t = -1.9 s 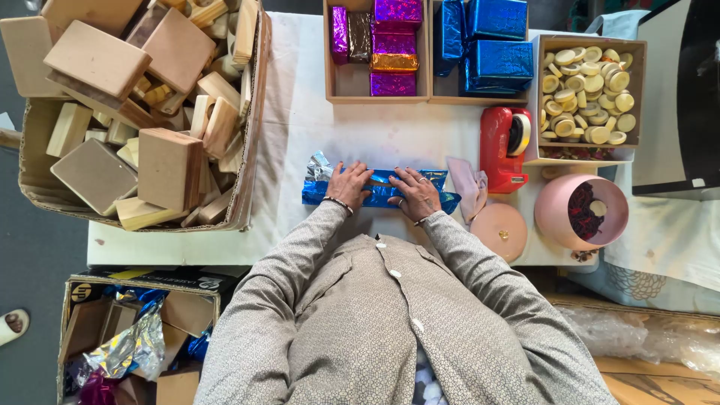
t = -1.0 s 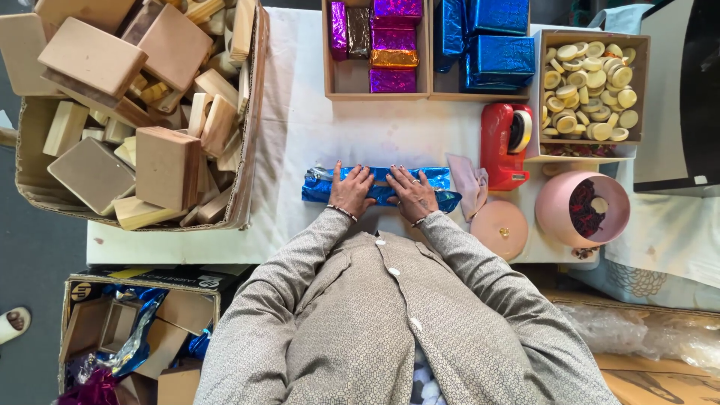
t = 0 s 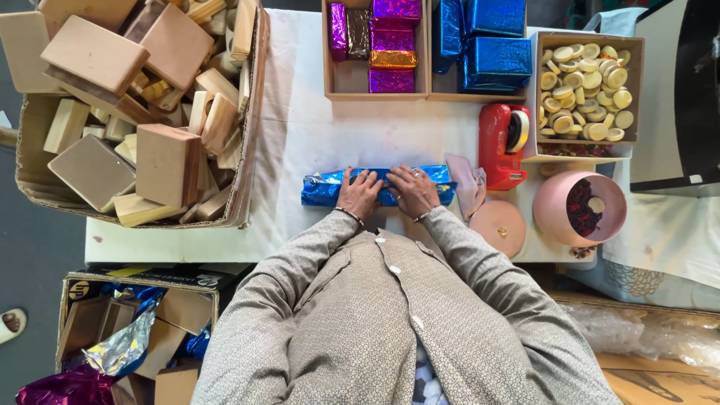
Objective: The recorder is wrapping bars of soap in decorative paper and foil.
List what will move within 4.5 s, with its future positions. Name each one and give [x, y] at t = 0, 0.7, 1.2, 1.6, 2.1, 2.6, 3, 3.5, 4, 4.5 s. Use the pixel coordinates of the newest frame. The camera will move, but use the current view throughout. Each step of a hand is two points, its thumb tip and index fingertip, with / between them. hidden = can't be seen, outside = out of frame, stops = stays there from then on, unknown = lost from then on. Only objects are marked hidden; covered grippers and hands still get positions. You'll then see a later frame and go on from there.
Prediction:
tan soap bar: [374, 181] [370, 177] [370, 176] [372, 181] [375, 182] [383, 181] [386, 184] stops
left hand: [379, 204]/[381, 181] [377, 200]/[376, 193] [375, 198]/[375, 191] [373, 201]/[373, 196] [374, 204]/[372, 193] [375, 202]/[370, 193] [386, 203]/[387, 175] [380, 203]/[385, 178] [379, 204]/[383, 174] [379, 203]/[379, 171]
right hand: [391, 190]/[388, 173] [387, 179]/[387, 170] [385, 189]/[377, 161] [385, 194]/[377, 167] [380, 189]/[379, 168] [392, 200]/[387, 169] [389, 202]/[388, 171] [408, 159]/[406, 149] [396, 155]/[393, 153] [402, 183]/[398, 180]

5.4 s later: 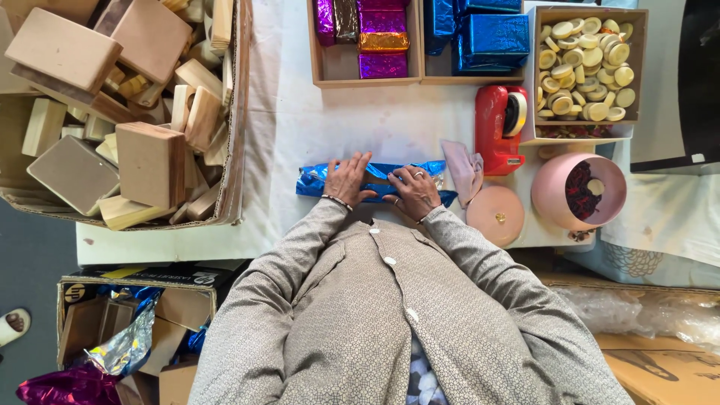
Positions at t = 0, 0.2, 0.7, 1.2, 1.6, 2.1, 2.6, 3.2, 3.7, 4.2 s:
blue foil wrapping sheet: [376, 181] [376, 182] [378, 182] [376, 181] [374, 172] [375, 163] stops
tan soap bar: [376, 180] [374, 178] [376, 180] [377, 177] [379, 174] [376, 166] [379, 162] [376, 160] stops
left hand: [374, 197]/[367, 153] [357, 180]/[359, 156] [363, 186]/[361, 151] [369, 204]/[373, 176] [369, 193]/[370, 171] [355, 151]/[349, 137] [370, 170]/[369, 165] [370, 170]/[375, 147] [354, 168]/[355, 144] [340, 146]/[344, 149]
right hand: [384, 199]/[390, 174] [384, 199]/[391, 173] [385, 200]/[391, 175] [384, 213]/[390, 176] [392, 197]/[390, 164] [395, 185]/[391, 150] [396, 186]/[391, 152] [394, 168]/[391, 155] stops

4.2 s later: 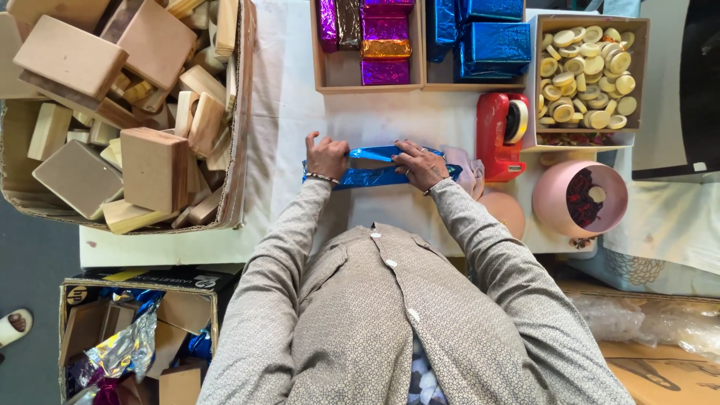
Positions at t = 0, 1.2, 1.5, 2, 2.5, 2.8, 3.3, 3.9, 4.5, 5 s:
left hand: [342, 150]/[346, 153] [379, 177]/[377, 164] [379, 176]/[377, 164] [379, 176]/[377, 165] [375, 178]/[375, 159] [373, 172]/[373, 162] [372, 169]/[374, 158] [367, 165]/[372, 163] stops
right hand: [397, 170]/[395, 158] [413, 175]/[414, 147] [442, 159]/[437, 155] [397, 173]/[392, 154] [393, 174]/[391, 157] [393, 173]/[390, 156] [393, 173]/[391, 156] [395, 172]/[391, 156] [508, 151]/[514, 152] [507, 152]/[506, 155]

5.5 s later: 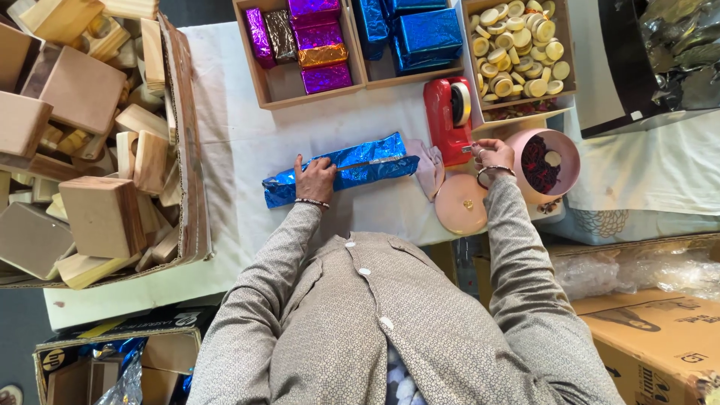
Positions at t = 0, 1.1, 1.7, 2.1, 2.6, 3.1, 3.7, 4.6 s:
piece of clear tape: [468, 150] [453, 169] [344, 168] [341, 169] [340, 168] hidden hidden hidden
left hand: [333, 171]/[335, 168] [328, 173]/[332, 174] [328, 173]/[330, 173] [326, 172]/[328, 172] [324, 171]/[327, 171] [326, 172]/[329, 172] [345, 146]/[344, 128] [304, 178]/[304, 150]
right hand: [473, 145]/[475, 144] [454, 163]/[457, 159] [346, 164]/[350, 162] [343, 166]/[352, 167] [340, 172]/[357, 177] [352, 173]/[358, 166] [346, 205]/[341, 166] [349, 204]/[337, 169]

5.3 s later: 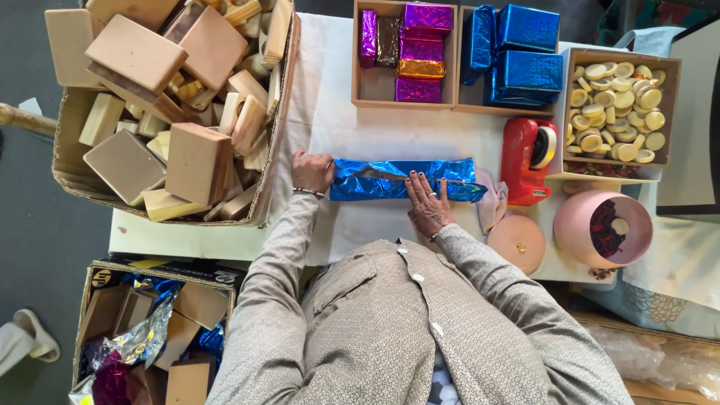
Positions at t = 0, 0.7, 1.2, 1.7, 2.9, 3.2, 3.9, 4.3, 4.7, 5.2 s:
left hand: [332, 163]/[331, 161] [321, 162]/[323, 158] [370, 196]/[373, 179] [322, 190]/[319, 186] [400, 188]/[411, 164] [400, 193]/[404, 166] stops
right hand: [410, 213]/[408, 178] [410, 215]/[407, 180] [411, 214]/[407, 179] [412, 212]/[409, 178] [407, 213]/[406, 180] [415, 203]/[411, 174] [463, 154]/[475, 153] [489, 152]/[492, 149] [470, 193]/[469, 182] [464, 203]/[468, 190]

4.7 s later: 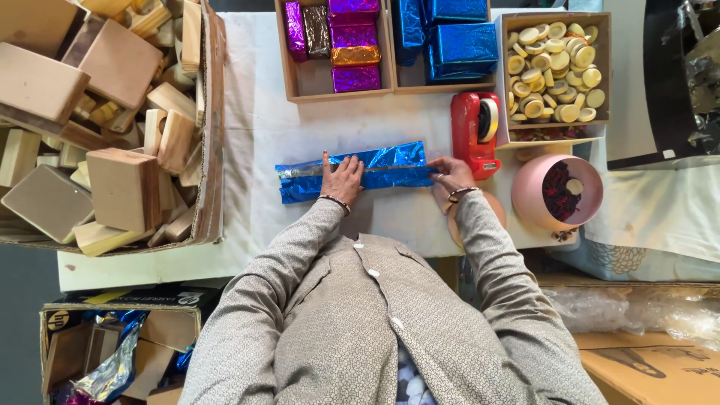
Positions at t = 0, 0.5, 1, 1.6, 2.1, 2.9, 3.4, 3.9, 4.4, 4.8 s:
blue foil wrapping sheet: [356, 172] [356, 172] [358, 172] [357, 172] [356, 173] [359, 173] [351, 170] [354, 167] [370, 169] [368, 174]
left hand: [360, 189]/[360, 161] [360, 188]/[361, 161] [362, 188]/[362, 162] [361, 188]/[361, 161] [362, 189]/[361, 162] [320, 224]/[320, 212] [316, 203]/[314, 195] [328, 180]/[319, 164] [359, 193]/[354, 180] [368, 212]/[355, 195]
right hand: [431, 176]/[428, 165] [426, 187]/[428, 174] [444, 181]/[441, 170] [435, 183]/[433, 177] [372, 192]/[375, 161] [364, 204]/[370, 161] [358, 195]/[354, 144] [378, 176]/[352, 153] [391, 175]/[390, 176] [387, 201]/[404, 176]

